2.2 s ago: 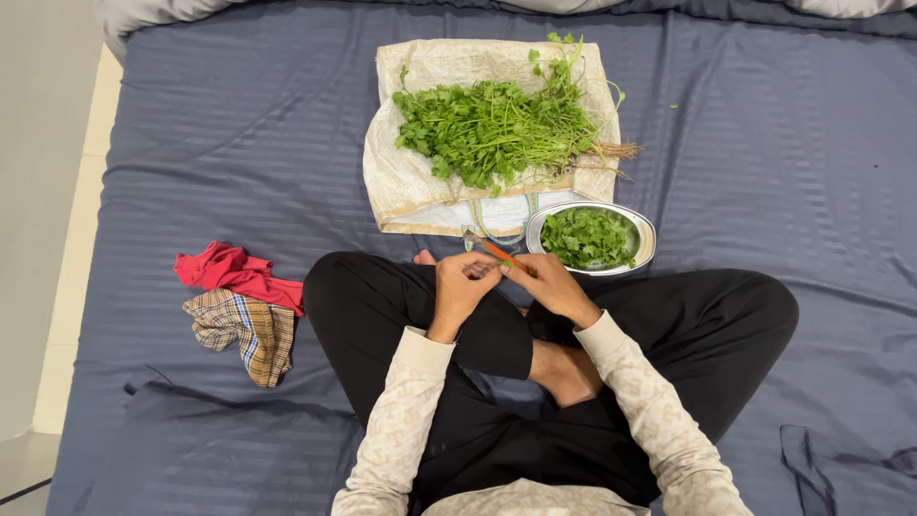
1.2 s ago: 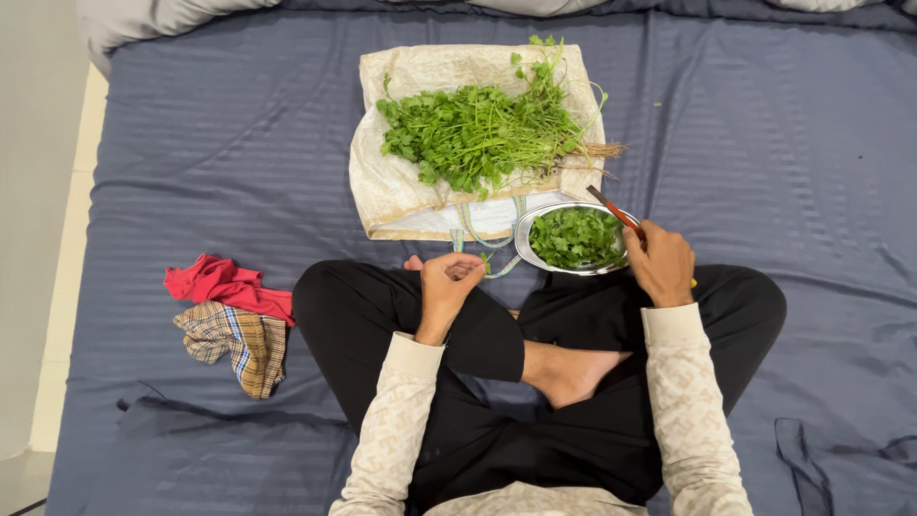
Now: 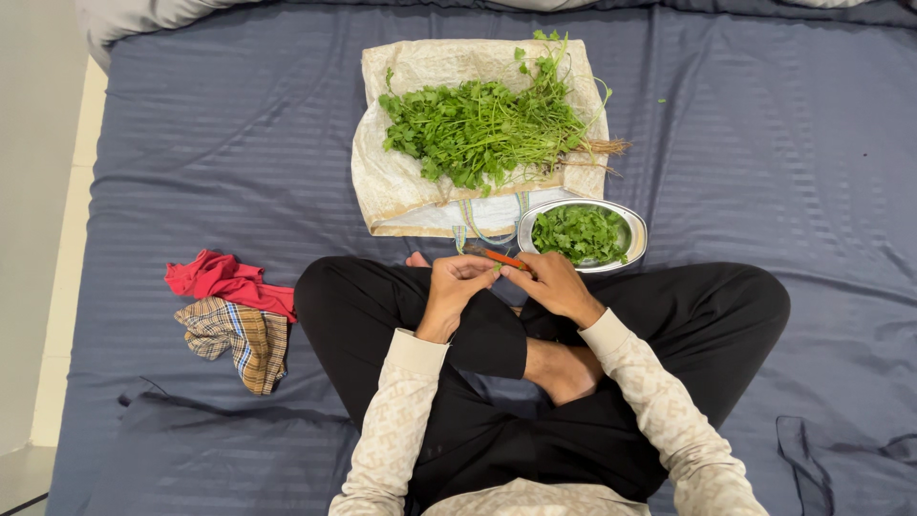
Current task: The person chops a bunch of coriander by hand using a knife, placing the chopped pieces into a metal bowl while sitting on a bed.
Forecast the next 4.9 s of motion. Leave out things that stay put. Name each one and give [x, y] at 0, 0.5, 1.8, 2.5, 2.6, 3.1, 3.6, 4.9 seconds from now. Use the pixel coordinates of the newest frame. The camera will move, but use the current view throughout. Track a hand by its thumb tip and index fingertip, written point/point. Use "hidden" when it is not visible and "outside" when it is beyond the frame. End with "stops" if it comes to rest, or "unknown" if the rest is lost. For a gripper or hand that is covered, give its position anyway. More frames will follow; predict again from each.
knife with orange and yellow handle: [513, 262] [509, 260] [636, 214] [653, 227] [655, 225] [650, 234] [651, 237] [496, 153]
small coriander sprig: [497, 269] [498, 266] [493, 255] [522, 182] hidden hidden hidden hidden
left hand: [495, 271]/[495, 266] [498, 268]/[495, 262] [493, 260]/[491, 254] [530, 183]/[527, 172] [529, 192]/[525, 172] [438, 122]/[438, 107] [440, 120]/[439, 115] [407, 158]/[402, 154]
right hand: [504, 272]/[523, 277] [501, 265]/[515, 274] [637, 214]/[651, 231] [634, 228]/[661, 241] [634, 229]/[660, 240] [633, 238]/[657, 245] [630, 241]/[653, 242] [477, 164]/[475, 153]

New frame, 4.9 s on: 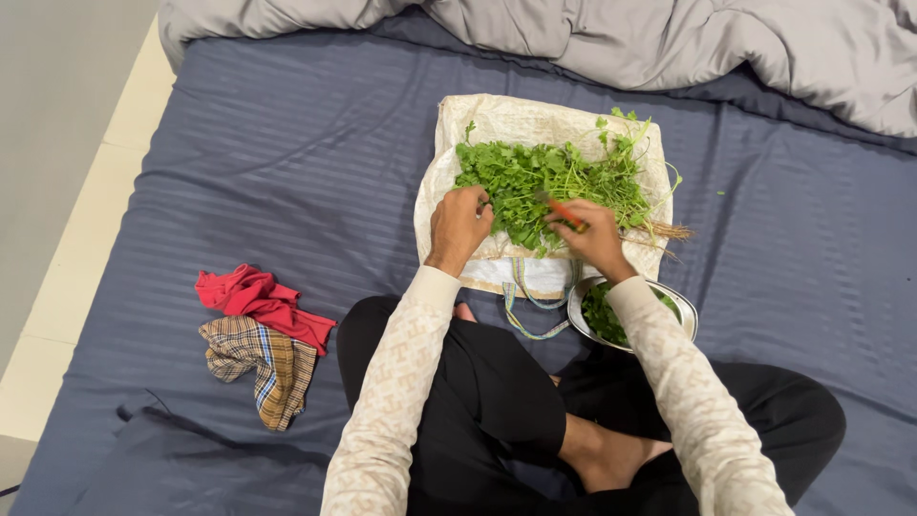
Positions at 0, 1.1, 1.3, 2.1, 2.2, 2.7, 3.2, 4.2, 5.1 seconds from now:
knife with orange and yellow handle: [573, 218] [656, 187] [677, 199] [577, 206] [546, 212] [626, 187] [588, 199] [557, 294] [554, 290]
leafy coriander sprig: hidden hidden hidden hidden hidden [585, 201] [549, 218] [523, 230] [523, 228]
left hand: [490, 208]/[484, 202] [534, 225]/[539, 194] [521, 210]/[517, 208] [475, 192]/[476, 188] [476, 196]/[477, 192] [475, 180]/[479, 175] [546, 221]/[543, 186] [531, 224]/[518, 218] [523, 220]/[520, 212]
right hand: [552, 224]/[552, 214] [609, 201]/[622, 177] [636, 197]/[645, 183] [557, 210]/[555, 204] [530, 221]/[528, 211] [588, 208]/[590, 199] [562, 222]/[564, 208] [554, 286]/[555, 293] [548, 255]/[552, 265]

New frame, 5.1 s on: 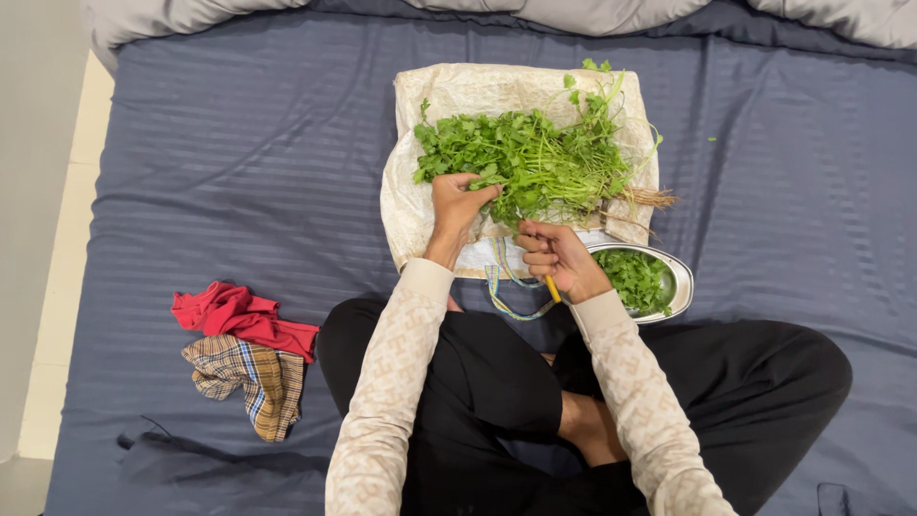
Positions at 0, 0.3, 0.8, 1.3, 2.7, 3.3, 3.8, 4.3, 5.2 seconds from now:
knife with orange and yellow handle: [539, 258] [536, 253] [580, 213] [577, 227] [602, 247] [591, 252] [555, 248] [574, 250] [593, 237]
leafy coriander sprig: [502, 196] [506, 199] [512, 210] [518, 241] [516, 259] [506, 253] [510, 262] [533, 260] [541, 265]
left hand: [500, 187]/[496, 179] [505, 196]/[501, 191] [501, 196]/[504, 192] [518, 233]/[513, 233] [497, 263]/[498, 248] [498, 242]/[496, 238] [505, 244]/[504, 242] [508, 252]/[507, 240] [525, 272]/[535, 260]
right hand: [529, 222]/[534, 232] [528, 219]/[534, 226] [568, 218]/[562, 230] [561, 232]/[553, 228] [608, 251]/[607, 266] [592, 257]/[593, 272] [525, 272]/[528, 255] [552, 272]/[554, 230] [561, 257]/[566, 247]

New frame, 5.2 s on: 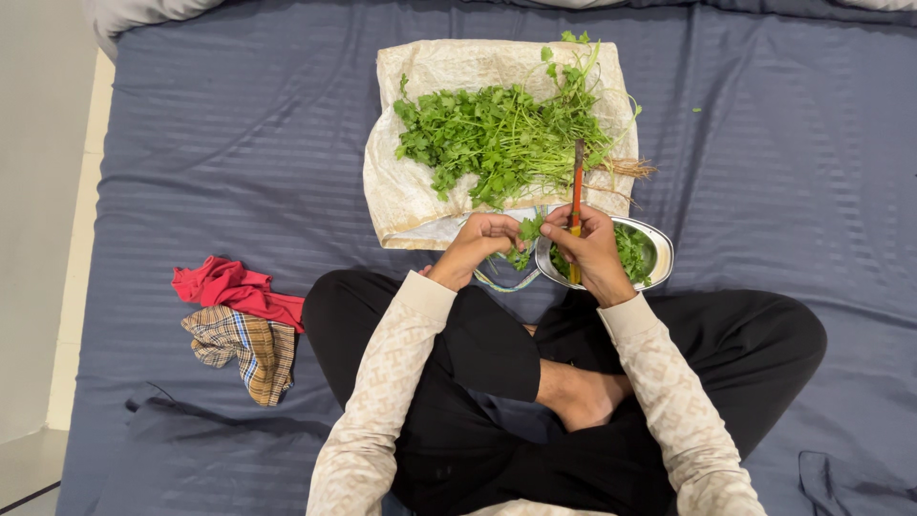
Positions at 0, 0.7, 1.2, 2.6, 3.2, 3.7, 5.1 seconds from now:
knife with orange and yellow handle: [576, 208] [581, 204] [581, 203] [573, 253] [570, 255] [526, 270] [655, 247]
leafy coriander sprig: [526, 238] [526, 236] [525, 235] [557, 250] [554, 250] [508, 255] [509, 255]
left hand: [511, 246]/[520, 233] [513, 245]/[518, 234] [525, 241]/[521, 235] [554, 259]/[555, 254] [555, 259]/[555, 256] [511, 269]/[508, 268] [511, 262]/[511, 257]
right hand: [544, 229]/[549, 219] [545, 224]/[553, 218] [548, 222]/[556, 218] [579, 253]/[573, 275] [571, 255]/[574, 279] [525, 261]/[539, 288] [628, 244]/[652, 252]

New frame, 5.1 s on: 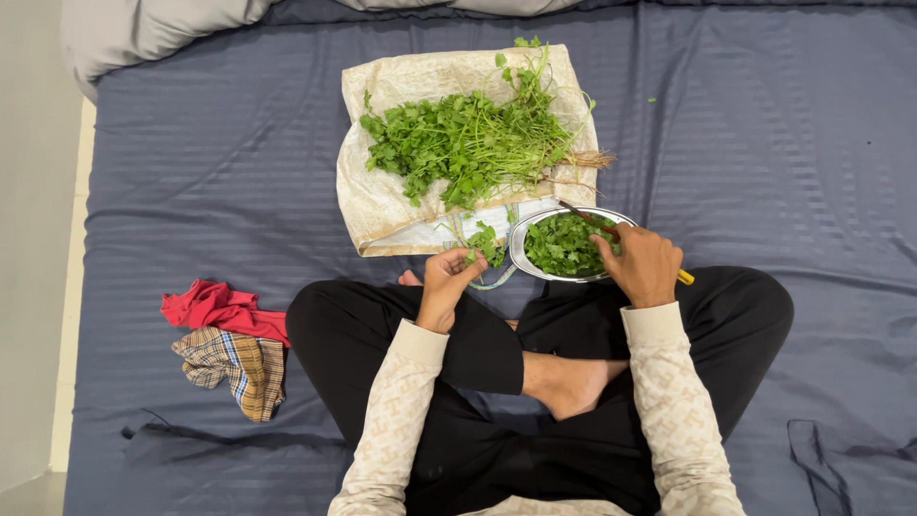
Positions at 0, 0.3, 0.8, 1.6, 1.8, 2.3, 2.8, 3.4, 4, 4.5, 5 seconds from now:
knife with orange and yellow handle: [619, 235] [625, 238] [570, 231] [516, 275] [516, 275] [523, 286] [617, 236] [610, 227] [522, 276] [516, 274] [615, 234]
leafy coriander sprig: [481, 255] [481, 254] [483, 252] [498, 259] [499, 261] [503, 264] [499, 263] [503, 265] [508, 273] [507, 276] [487, 270]
left hand: [483, 261]/[484, 257] [483, 260]/[484, 256] [486, 262]/[487, 259] [503, 269]/[503, 265] [505, 272]/[505, 267] [510, 273]/[510, 268] [506, 270]/[503, 264] [508, 274]/[507, 267] [509, 282]/[512, 276] [511, 285]/[512, 283] [501, 272]/[502, 270]
right hand: [593, 235]/[617, 240] [601, 222]/[622, 242] [578, 233]/[569, 249] [519, 262]/[513, 288] [516, 262]/[516, 290] [521, 264]/[533, 292] [605, 230]/[618, 239] [609, 231]/[605, 221] [526, 275]/[526, 292] [520, 280]/[533, 302] [604, 233]/[612, 238]

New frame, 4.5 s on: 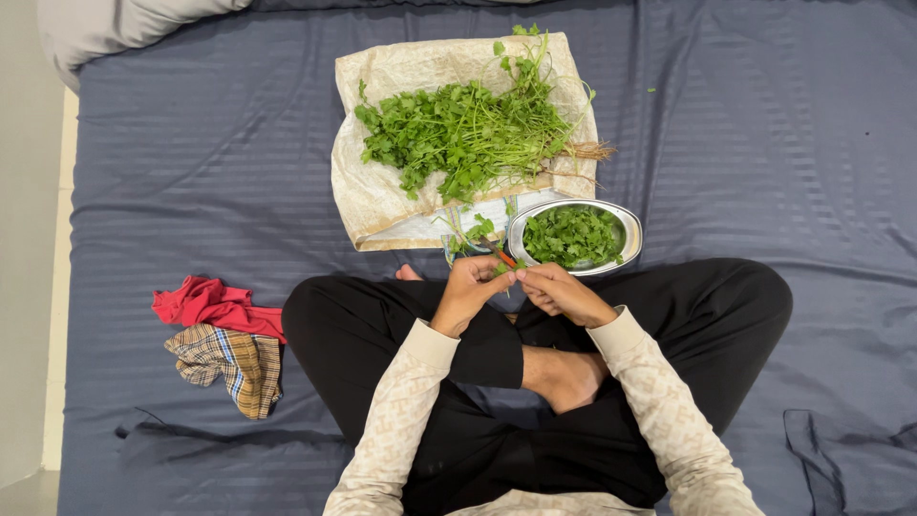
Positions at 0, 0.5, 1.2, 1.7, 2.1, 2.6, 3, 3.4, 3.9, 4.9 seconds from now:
knife with orange and yellow handle: [519, 267] [619, 226] [595, 233] [564, 249] [548, 260] [529, 257] [527, 263] [523, 266] [590, 231] [540, 243]
leafy coriander sprig: [509, 268] [489, 263] [499, 263] [514, 254] [509, 253] [519, 258] [519, 262] [514, 263] [502, 255] [504, 252]
left hand: [513, 277]/[514, 275] [503, 264]/[504, 262] [495, 272]/[504, 252] [492, 267]/[503, 252] [506, 266]/[507, 261] [506, 265]/[506, 260] [509, 267]/[507, 263] [508, 269]/[508, 265] [500, 261]/[498, 254] [501, 263]/[506, 261]
right hand: [522, 272]/[535, 295] [608, 225]/[615, 230] [574, 241]/[580, 235] [529, 265]/[529, 258] [517, 268]/[522, 264] [534, 256]/[531, 270] [532, 265]/[535, 282] [523, 263]/[539, 287] [572, 238]/[587, 250] [544, 256]/[543, 275]

